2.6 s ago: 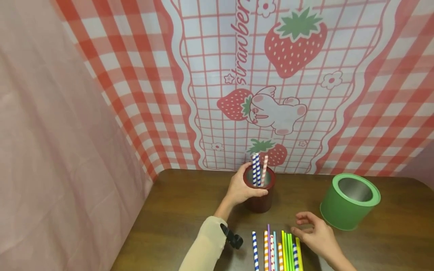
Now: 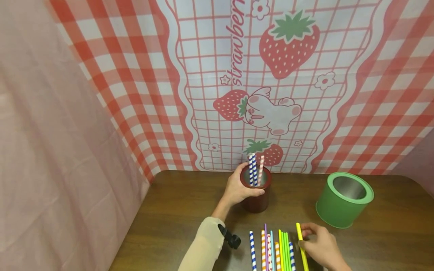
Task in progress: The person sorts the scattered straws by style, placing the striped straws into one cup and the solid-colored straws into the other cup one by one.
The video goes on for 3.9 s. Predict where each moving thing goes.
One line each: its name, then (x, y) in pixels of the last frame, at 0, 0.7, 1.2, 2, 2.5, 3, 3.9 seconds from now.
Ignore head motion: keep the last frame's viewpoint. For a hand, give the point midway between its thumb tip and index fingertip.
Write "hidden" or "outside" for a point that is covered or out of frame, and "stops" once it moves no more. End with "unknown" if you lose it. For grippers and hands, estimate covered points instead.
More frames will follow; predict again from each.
thick yellow straw: (302, 248) (298, 229) (295, 212) (292, 178) (285, 160) (275, 163) (268, 169)
right hand: (302, 234) (300, 201) (300, 182) (306, 158) (301, 145) (286, 148) (273, 162)

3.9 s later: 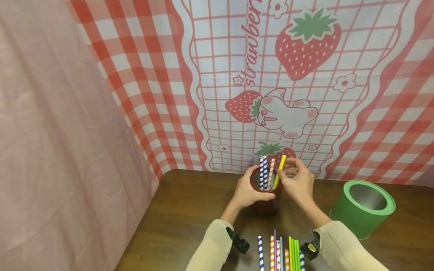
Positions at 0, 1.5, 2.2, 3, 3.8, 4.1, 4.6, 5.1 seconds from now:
blue and white striped straw: (302, 260) (302, 260) (302, 260) (304, 270) (308, 269) (308, 263) (309, 246) (301, 214)
right hand: (285, 166) (300, 212) (307, 239) (306, 264) (308, 263) (308, 253) (308, 219) (305, 185)

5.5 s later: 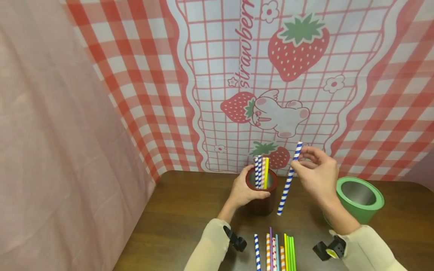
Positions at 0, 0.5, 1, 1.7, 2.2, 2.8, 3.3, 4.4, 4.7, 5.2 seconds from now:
blue and white striped straw: (290, 178) (282, 158) (280, 160) (275, 166) (272, 171) stops
orange and white striped straw: (282, 258) (282, 258) (282, 258) (282, 258) (282, 258) (282, 258) (282, 258) (282, 258) (282, 258) (289, 264)
thin green straw: (294, 254) (294, 254) (294, 254) (294, 254) (294, 254) (294, 254) (294, 254) (294, 254) (294, 254) (309, 255)
right hand: (299, 156) (293, 141) (289, 145) (281, 157) (277, 165) (283, 173) (285, 202) (285, 255) stops

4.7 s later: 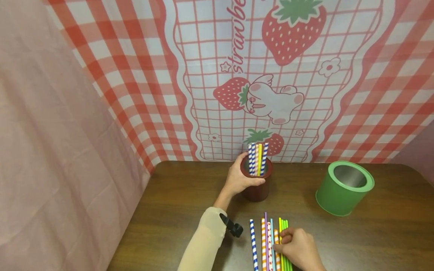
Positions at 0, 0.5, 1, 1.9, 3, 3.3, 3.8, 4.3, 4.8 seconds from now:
orange and white striped straw: (277, 251) (284, 251) (284, 250) (286, 237) (283, 149) (282, 146) (276, 151) (266, 162) (258, 162)
thin green straw: (289, 246) (301, 243) (314, 241) (363, 245) stops
right hand: (279, 241) (280, 241) (282, 239) (286, 215) (295, 129) (293, 127) (285, 135) (277, 147) (278, 164)

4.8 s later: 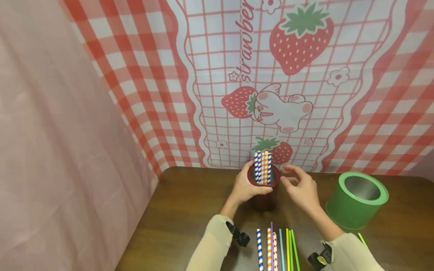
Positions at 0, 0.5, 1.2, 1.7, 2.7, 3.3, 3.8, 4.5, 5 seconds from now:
white straw with red hearts: (275, 251) (275, 251) (275, 251) (275, 258) (279, 250) (286, 222) (286, 189) (289, 153) (281, 159)
right hand: (286, 172) (282, 201) (280, 239) (277, 248) (281, 233) (291, 199) (296, 171) (301, 140) (288, 149)

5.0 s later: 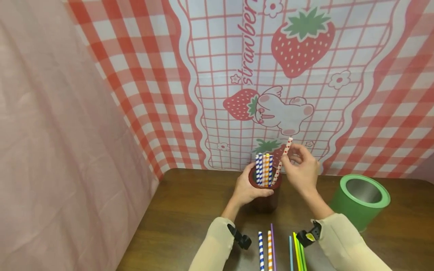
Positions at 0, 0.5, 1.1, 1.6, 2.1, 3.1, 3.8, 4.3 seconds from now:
white straw with red hearts: (282, 161) (274, 169) stops
orange and white striped straw: (270, 251) (270, 251) (270, 251) (270, 251) (270, 251) (277, 256) (282, 253) (286, 243)
right hand: (289, 151) (282, 162) (284, 167) (284, 179) (278, 209) (274, 238) (279, 226) (286, 207)

